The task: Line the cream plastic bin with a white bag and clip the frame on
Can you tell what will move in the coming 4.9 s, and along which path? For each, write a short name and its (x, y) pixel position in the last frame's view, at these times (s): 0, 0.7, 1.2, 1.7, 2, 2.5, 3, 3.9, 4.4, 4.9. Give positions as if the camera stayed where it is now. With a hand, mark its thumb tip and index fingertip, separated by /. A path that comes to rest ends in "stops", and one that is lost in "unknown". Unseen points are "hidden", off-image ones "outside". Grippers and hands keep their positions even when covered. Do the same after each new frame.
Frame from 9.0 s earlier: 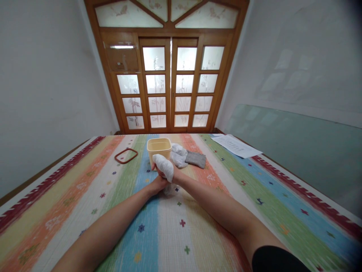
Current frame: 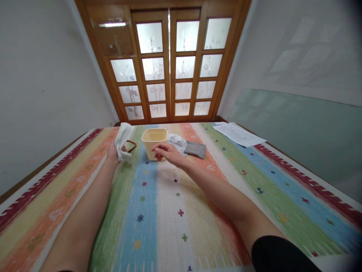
cream plastic bin: (154, 144) (154, 144) (154, 144) (154, 144) (154, 144) (154, 144) (157, 145) (155, 149) stops
brown rim frame: (128, 146) (123, 147) (115, 143) (134, 148) (124, 148) stops
small crumpled white bag: hidden (131, 153) (131, 153) (123, 156) (112, 160) (114, 164) stops
white plastic liner bag: (178, 144) (178, 144) (178, 144) (178, 144) (178, 144) (178, 144) (178, 144) (178, 144) (176, 143) (169, 127)
right hand: (155, 150)/(153, 152) (151, 170)/(151, 173) (150, 172)/(151, 175) (150, 172)/(151, 175) (152, 169)/(151, 172) (158, 158)/(158, 162) (168, 149)/(168, 148) (169, 147)/(167, 147) (174, 150)/(175, 144) (184, 116)/(183, 118)

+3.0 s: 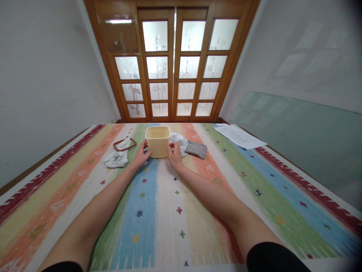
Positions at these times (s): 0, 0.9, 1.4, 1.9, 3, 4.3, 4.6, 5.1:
cream plastic bin: (158, 143) (156, 147) (157, 147) (158, 148) stops
white plastic liner bag: (179, 143) (179, 143) (178, 141) (176, 124) (153, 128) (160, 127) stops
left hand: (152, 152)/(148, 139) (154, 155)/(150, 144) (153, 154)/(147, 138) (156, 154)/(150, 139) (151, 124)/(153, 126) (147, 124)/(149, 126) (149, 124)/(151, 126) (162, 135)/(159, 130)
right hand: (169, 147)/(169, 146) (170, 145)/(168, 145) (175, 149)/(175, 143) (187, 115)/(186, 117) (160, 129)/(159, 124) (171, 126)/(170, 130) (164, 132)/(162, 123) (166, 131)/(165, 135)

